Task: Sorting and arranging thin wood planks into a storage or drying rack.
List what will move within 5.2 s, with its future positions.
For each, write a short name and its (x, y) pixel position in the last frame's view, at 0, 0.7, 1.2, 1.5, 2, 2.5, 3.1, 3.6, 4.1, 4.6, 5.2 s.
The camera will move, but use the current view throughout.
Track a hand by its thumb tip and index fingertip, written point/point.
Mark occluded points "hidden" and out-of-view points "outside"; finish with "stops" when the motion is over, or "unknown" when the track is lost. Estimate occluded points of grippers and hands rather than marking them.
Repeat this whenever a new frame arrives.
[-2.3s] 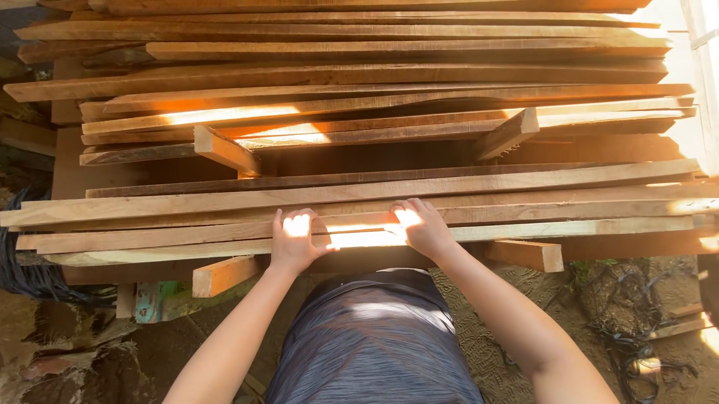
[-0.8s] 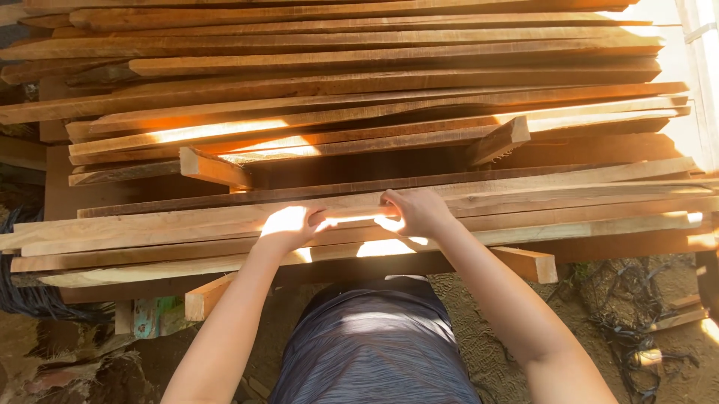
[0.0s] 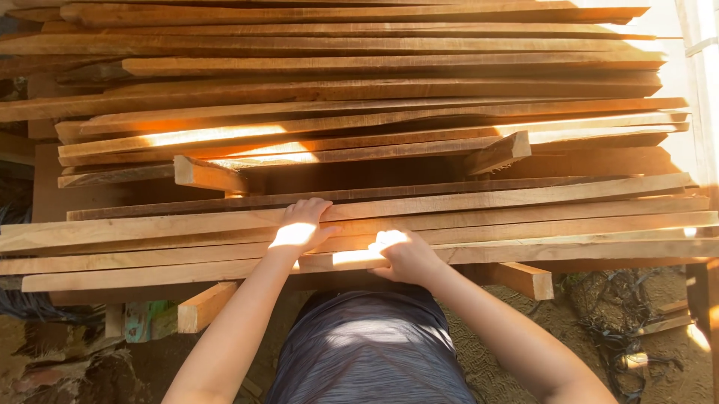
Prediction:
short dark-edged wood plank: (348, 194) (348, 194) (348, 194) (356, 193) (361, 206) (360, 225) (360, 225) (360, 225) (358, 207) (362, 197) (362, 197)
long pinkish wood plank: (368, 258) (372, 259) (372, 259) (372, 259) (372, 259) (371, 260) (368, 195) stops
left hand: (335, 231)/(330, 205) (337, 241)/(331, 224) (329, 238)/(328, 235) (322, 195)/(306, 189) (323, 220)/(313, 203) (339, 275)/(331, 253) (332, 206)/(327, 190) (334, 250)/(328, 229) (324, 212)/(322, 202) (340, 257)/(334, 240) (337, 260)/(332, 236)
right hand: (376, 272)/(391, 257) (406, 239)/(393, 219) (407, 232)/(396, 225) (392, 191)/(410, 183) (397, 214)/(410, 196) (404, 270)/(414, 253) (395, 203)/(395, 182) (402, 252)/(396, 228) (404, 251)/(394, 232) (401, 251)/(394, 241) (395, 255)/(386, 236)

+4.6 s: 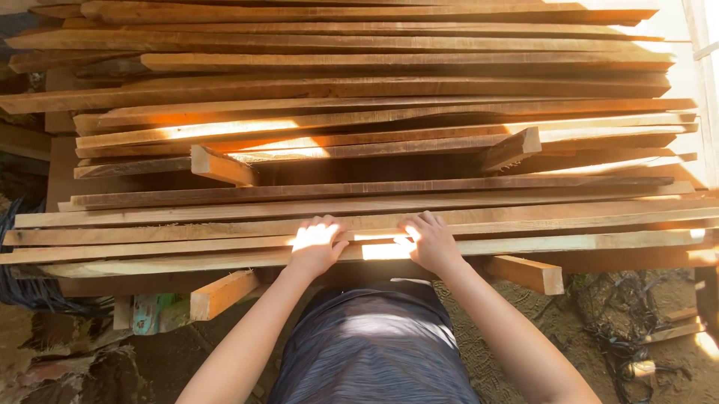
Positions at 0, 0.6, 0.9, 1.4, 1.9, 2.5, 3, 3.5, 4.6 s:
short dark-edged wood plank: (371, 189) (371, 189) (371, 189) (371, 189) (371, 189) (371, 189) (371, 189) (381, 200) (386, 218)
left hand: (349, 245)/(342, 229) (346, 248)/(341, 226) (342, 244)/(341, 223) (348, 254)/(340, 229) (346, 257)/(333, 228) (348, 266)/(338, 232) (335, 213)/(323, 190) (338, 216)/(332, 200) (343, 230)/(331, 212)
right hand: (409, 239)/(402, 229) (403, 244)/(394, 225) (403, 242)/(394, 222) (397, 249)/(393, 229) (401, 247)/(394, 231) (385, 270)/(392, 229) (388, 208)/(395, 178) (410, 208)/(416, 191) (400, 227)/(411, 209)

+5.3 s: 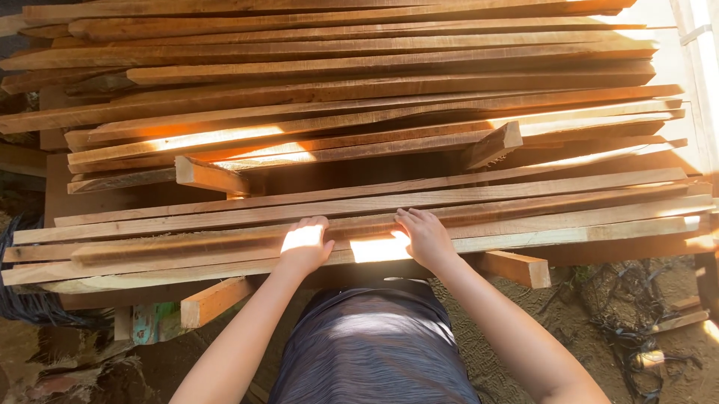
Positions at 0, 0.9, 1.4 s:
left hand: (334, 245)/(327, 228) (348, 253)/(330, 216) (346, 255)/(330, 220)
right hand: (416, 243)/(398, 221) (382, 235)/(383, 211) (378, 223)/(385, 208)

